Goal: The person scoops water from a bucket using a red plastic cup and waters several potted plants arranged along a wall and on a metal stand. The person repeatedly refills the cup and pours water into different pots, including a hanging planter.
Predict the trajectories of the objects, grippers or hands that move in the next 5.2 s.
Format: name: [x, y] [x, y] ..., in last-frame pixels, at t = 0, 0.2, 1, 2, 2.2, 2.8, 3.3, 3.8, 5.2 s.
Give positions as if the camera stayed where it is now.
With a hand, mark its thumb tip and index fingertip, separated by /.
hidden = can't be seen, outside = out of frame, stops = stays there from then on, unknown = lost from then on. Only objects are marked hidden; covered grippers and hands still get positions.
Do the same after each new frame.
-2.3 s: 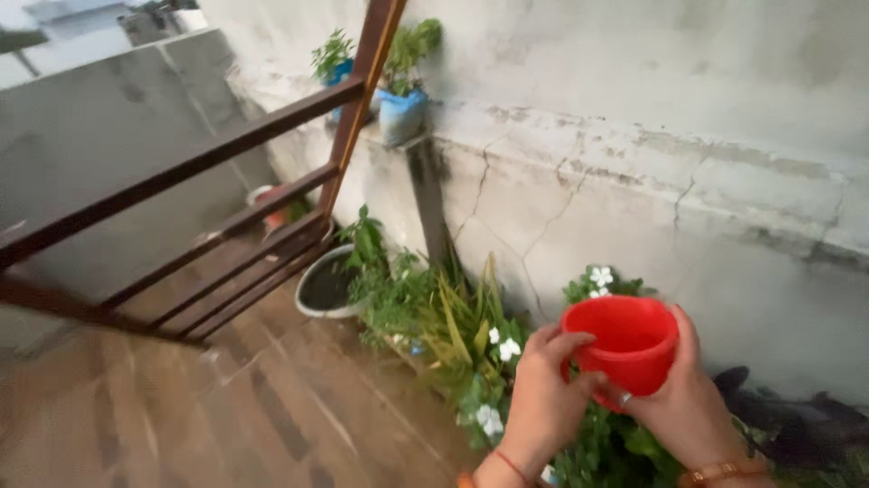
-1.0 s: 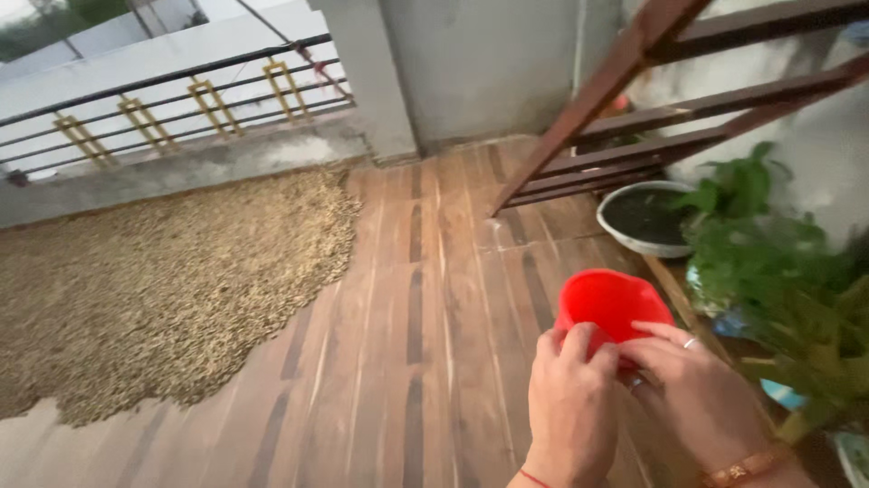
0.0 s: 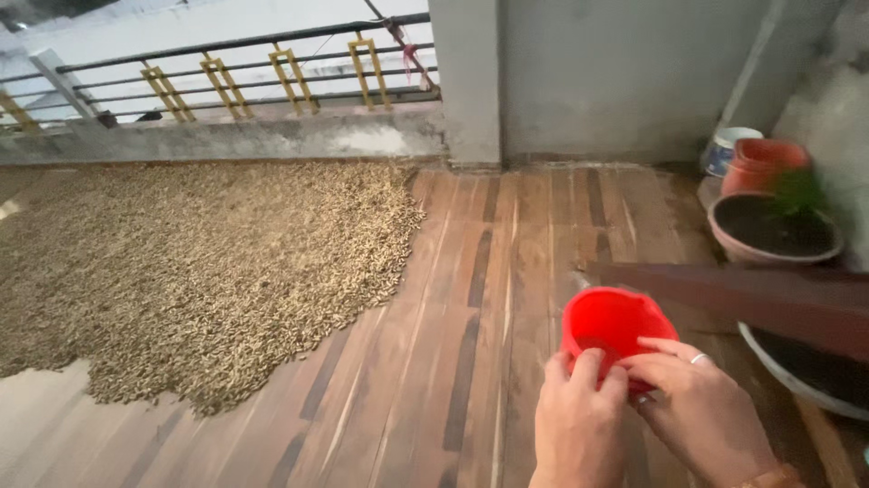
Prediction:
red plastic mug: [618, 332] [564, 282] [499, 145] [539, 68] [550, 64] [582, 25] [620, 22] [669, 37] [762, 73]
left hand: [612, 394]/[619, 369] [560, 330]/[561, 311] [476, 159]/[478, 153] [515, 67]/[519, 62] [527, 59]/[529, 55] [562, 25]/[567, 22] [597, 24]/[604, 19] [646, 41]/[653, 39] [744, 69]/[748, 73]
right hand: [631, 389]/[623, 361] [583, 332]/[574, 309] [515, 191]/[512, 177] [539, 105]/[543, 98] [546, 99]/[551, 93] [574, 50]/[579, 45] [605, 45]/[613, 42] [648, 52]/[654, 52] [741, 77]/[746, 78]

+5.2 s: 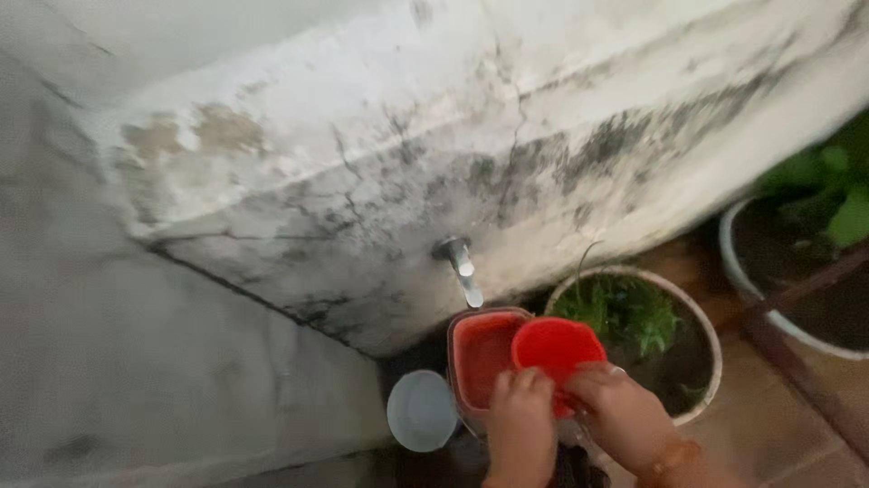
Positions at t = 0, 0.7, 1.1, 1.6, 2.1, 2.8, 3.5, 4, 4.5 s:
red plastic mug: [557, 357] [525, 350] [520, 347] [520, 343] [538, 331] [819, 331] outside outside outside
left hand: [541, 401]/[545, 388] [518, 353]/[524, 349] [520, 354]/[524, 354] [516, 354]/[521, 356] [529, 371]/[531, 365] [777, 404]/[802, 379] outside [741, 216]/[755, 224] [716, 193]/[726, 198]
right hand: [580, 408]/[565, 391] [541, 375]/[535, 367] [540, 386]/[526, 360] [546, 389]/[537, 371] [560, 381]/[557, 349] [803, 422]/[847, 334] outside outside outside

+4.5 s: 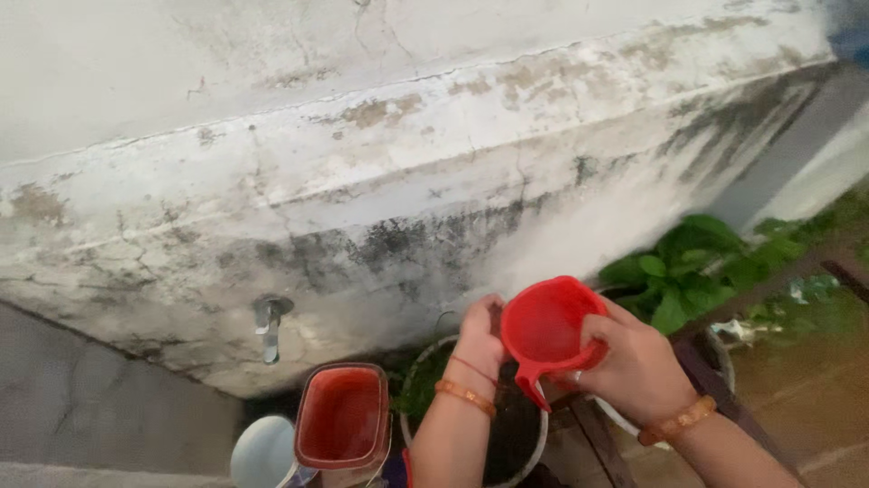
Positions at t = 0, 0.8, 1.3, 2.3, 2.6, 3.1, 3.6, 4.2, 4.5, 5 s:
red plastic mug: [553, 329] [573, 308] [560, 313] [495, 294] [509, 293] [514, 299] [507, 300] [503, 298] [510, 298] [517, 293]
left hand: [500, 298]/[500, 304] [506, 260]/[503, 268] [494, 280]/[500, 274] [442, 282]/[440, 285] [418, 279]/[417, 283] [424, 278]/[433, 270] [441, 283]/[449, 282] [465, 292]/[480, 284] [473, 292]/[488, 284] [477, 289]/[495, 281]
right hand: [557, 369]/[591, 352] [577, 345]/[611, 333] [559, 350]/[595, 336] [496, 328]/[527, 309] [510, 328]/[540, 315] [515, 336]/[547, 323] [518, 340]/[538, 320] [506, 340]/[532, 317] [508, 340]/[537, 315] [517, 334]/[543, 313]

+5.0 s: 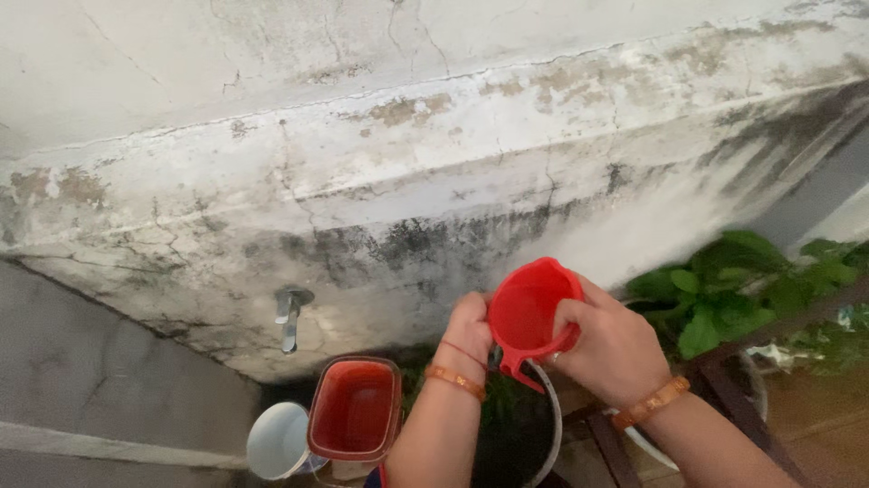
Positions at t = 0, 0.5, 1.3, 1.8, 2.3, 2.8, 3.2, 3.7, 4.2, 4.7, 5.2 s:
red plastic mug: [535, 310] [537, 313] [540, 315] [541, 315] [571, 320] [622, 314] [679, 312] [793, 259] [867, 234] [847, 202] [843, 179]
left hand: [493, 295]/[511, 288] [497, 296]/[512, 289] [501, 299]/[516, 293] [500, 297]/[516, 290] [525, 271]/[530, 268] [628, 279]/[604, 261] [706, 349]/[672, 276] [813, 288]/[778, 268] outside outside outside
right hand: [532, 353]/[561, 333] [540, 353]/[566, 333] [538, 356]/[567, 335] [542, 355]/[569, 335] [569, 350]/[606, 344] [635, 334]/[655, 334] [696, 324]/[706, 319] outside/[828, 237] outside/[864, 238] outside/[842, 226] outside

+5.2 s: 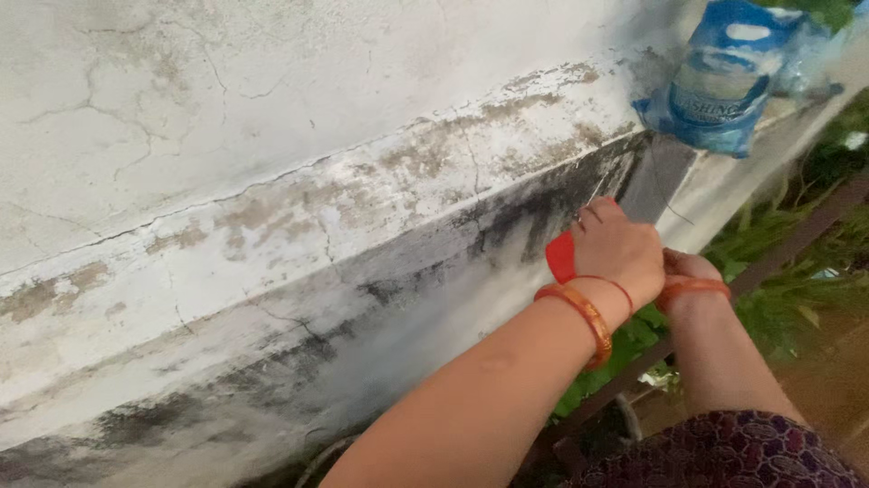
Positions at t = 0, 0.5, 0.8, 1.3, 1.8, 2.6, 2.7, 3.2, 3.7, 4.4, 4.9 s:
red plastic mug: [573, 255] [582, 253] [596, 246] [623, 244] [622, 250] [638, 250] [636, 247] [612, 234] [601, 235] [577, 271] [584, 274]
left hand: [643, 253]/[628, 239] [661, 256]/[643, 240] [673, 245]/[650, 223] [702, 252]/[678, 231] [703, 252]/[685, 238] [664, 261]/[655, 244] [661, 255]/[654, 241] [678, 245]/[664, 224] [661, 247]/[644, 224] [621, 294]/[609, 274] [616, 294]/[605, 278]
right hand: [671, 252]/[653, 245] [680, 258]/[664, 253] [691, 260]/[676, 255] [713, 262]/[697, 254] [713, 263]/[699, 255] [712, 238]/[691, 226] [714, 234]/[691, 225] [682, 245]/[662, 234] [670, 251]/[652, 242] [660, 288]/[640, 271] [638, 279]/[608, 257]

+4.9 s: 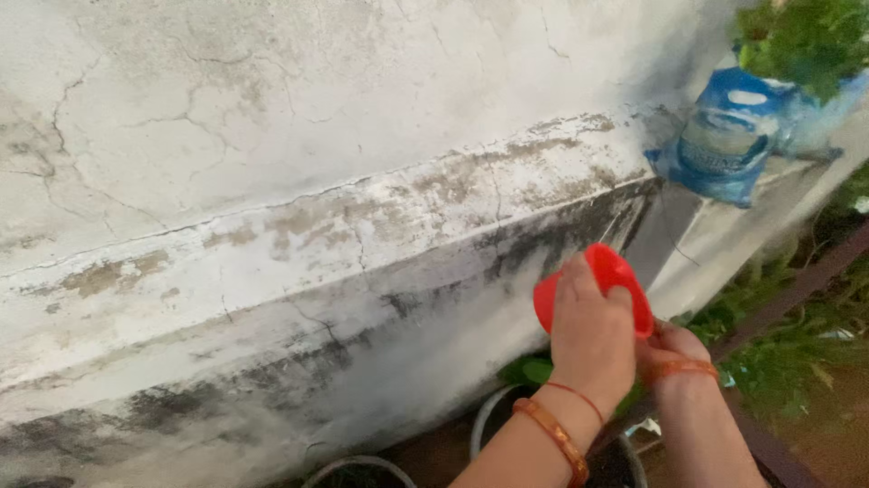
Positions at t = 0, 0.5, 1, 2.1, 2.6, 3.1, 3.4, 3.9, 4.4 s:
red plastic mug: [591, 293] [627, 295] [651, 300] [862, 91] outside outside outside outside outside
left hand: [619, 312]/[610, 298] [633, 325]/[624, 312] [656, 325]/[637, 302] [743, 31]/[758, 92] [743, 41]/[792, 30] [756, 15]/[789, 11] [760, 7]/[796, 7] [762, 11]/outside [743, 15]/[779, 9]
right hand: [643, 304]/[615, 284] [674, 304]/[639, 282] [725, 297]/[688, 270] [841, 122]/outside [859, 78]/outside outside outside outside outside

